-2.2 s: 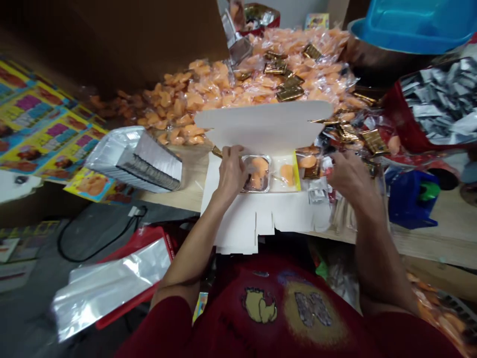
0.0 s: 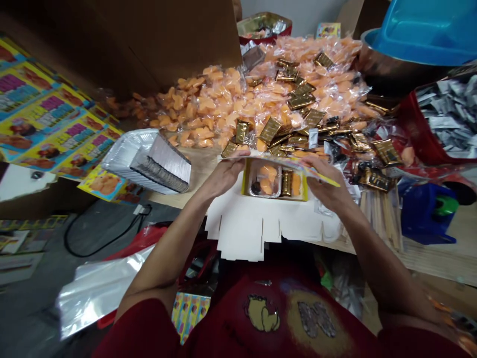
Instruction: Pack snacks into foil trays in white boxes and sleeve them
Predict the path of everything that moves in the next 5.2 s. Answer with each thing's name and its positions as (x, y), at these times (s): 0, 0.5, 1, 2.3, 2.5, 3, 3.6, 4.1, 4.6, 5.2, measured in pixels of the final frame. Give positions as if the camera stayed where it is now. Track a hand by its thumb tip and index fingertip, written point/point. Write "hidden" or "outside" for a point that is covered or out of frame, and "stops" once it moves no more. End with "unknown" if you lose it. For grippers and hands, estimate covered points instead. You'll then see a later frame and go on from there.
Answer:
left hand: (247, 163)/(253, 159) (255, 209)/(254, 182) (250, 165)/(245, 163) (259, 166)/(248, 158) (260, 168)/(250, 162) (259, 169)/(249, 162) (262, 172)/(249, 164) (260, 172)/(249, 165) (256, 170)/(246, 160) (257, 173)/(247, 166)
right hand: (304, 175)/(297, 164) (300, 207)/(296, 176) unknown

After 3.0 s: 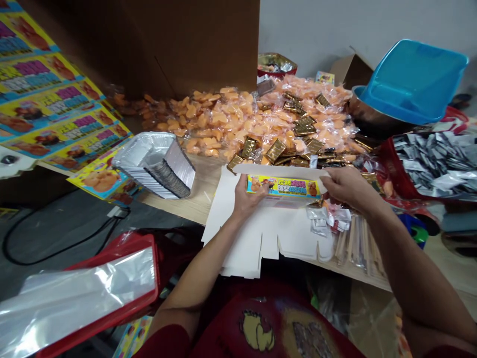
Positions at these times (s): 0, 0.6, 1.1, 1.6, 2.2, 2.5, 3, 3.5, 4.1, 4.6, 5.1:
left hand: (270, 183)/(260, 176) (272, 186)/(260, 178) (271, 187)/(260, 178) (267, 184)/(256, 173) (267, 187)/(257, 179) (268, 186)/(258, 178) (267, 185)/(257, 176) (243, 171)/(244, 177) (256, 178)/(264, 177) (269, 189)/(278, 183) (290, 201)/(297, 194)
right hand: (323, 180)/(321, 189) (323, 182)/(319, 185) (327, 185)/(330, 190) (321, 178)/(321, 186) (319, 181)/(319, 189) (317, 186)/(315, 191) (313, 200)/(303, 182) (312, 199)/(303, 182) (311, 200)/(304, 180) (311, 198)/(299, 186) (430, 251)/(424, 251)

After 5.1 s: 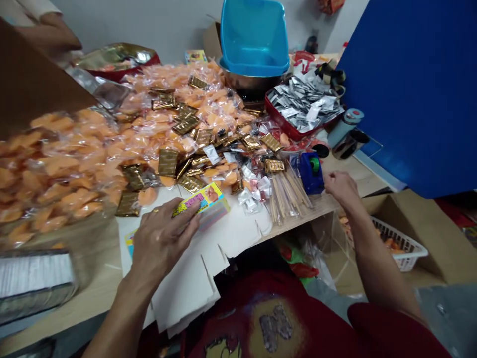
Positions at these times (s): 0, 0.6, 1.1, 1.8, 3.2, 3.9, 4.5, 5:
yellow printed snack box with white interior: (183, 215) (183, 216) (183, 218) (183, 226) (179, 222) (194, 216) (193, 221) (188, 218)
left hand: (193, 218)/(198, 206) (194, 217)/(199, 205) (196, 218)/(201, 206) (195, 226)/(199, 215) (207, 213)/(214, 198) (166, 249)/(165, 239) (152, 262)/(161, 252) (161, 245)/(162, 234)
right hand: (323, 176)/(321, 178) (322, 186)/(328, 187) unknown

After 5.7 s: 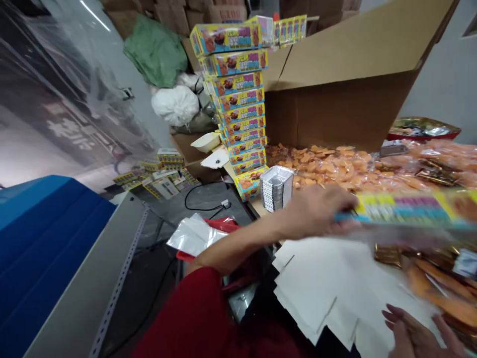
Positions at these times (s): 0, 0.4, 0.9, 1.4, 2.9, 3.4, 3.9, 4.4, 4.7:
yellow printed snack box with white interior: (410, 214) (255, 154) (249, 168) stops
yellow printed snack box blank with white interior: (347, 278) (347, 278) (347, 278) (347, 278) outside (333, 251) (331, 257) (360, 261) (390, 268)
left hand: (357, 225)/(350, 209) (249, 165)/(246, 161) (266, 214)/(272, 210) (305, 236)/(301, 237) (317, 214)/(311, 203) unknown
right hand: (392, 317)/(417, 298) (379, 314)/(387, 305) (358, 298)/(353, 282) (367, 253)/(368, 238) unknown

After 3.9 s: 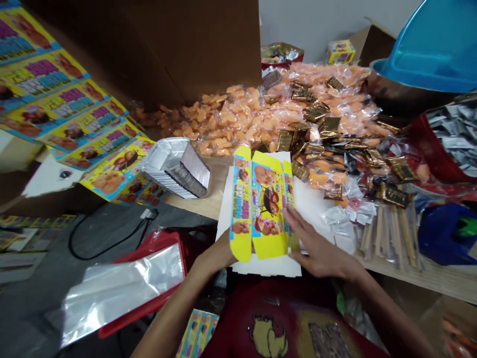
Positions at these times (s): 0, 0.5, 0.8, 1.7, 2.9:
yellow printed snack box blank with white interior: (262, 207) (279, 199) (297, 189) (288, 189) (329, 123)
left hand: (261, 248)/(260, 238) (256, 198)/(253, 194) (269, 225)/(277, 200) (271, 200)/(254, 188) (287, 191)/(271, 168)
right hand: (285, 242)/(284, 206) (298, 225)/(298, 188) (296, 192)/(295, 182) (289, 215)/(281, 216) (351, 182)/(336, 144)

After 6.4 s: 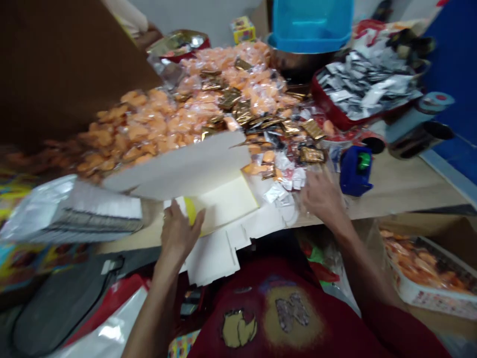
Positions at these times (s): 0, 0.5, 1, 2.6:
clear packet of wooden sticks: (317, 184) (311, 179) (301, 171) hidden
left hand: (203, 209)/(180, 199) (200, 220)/(183, 204) (218, 229)/(209, 214) unknown

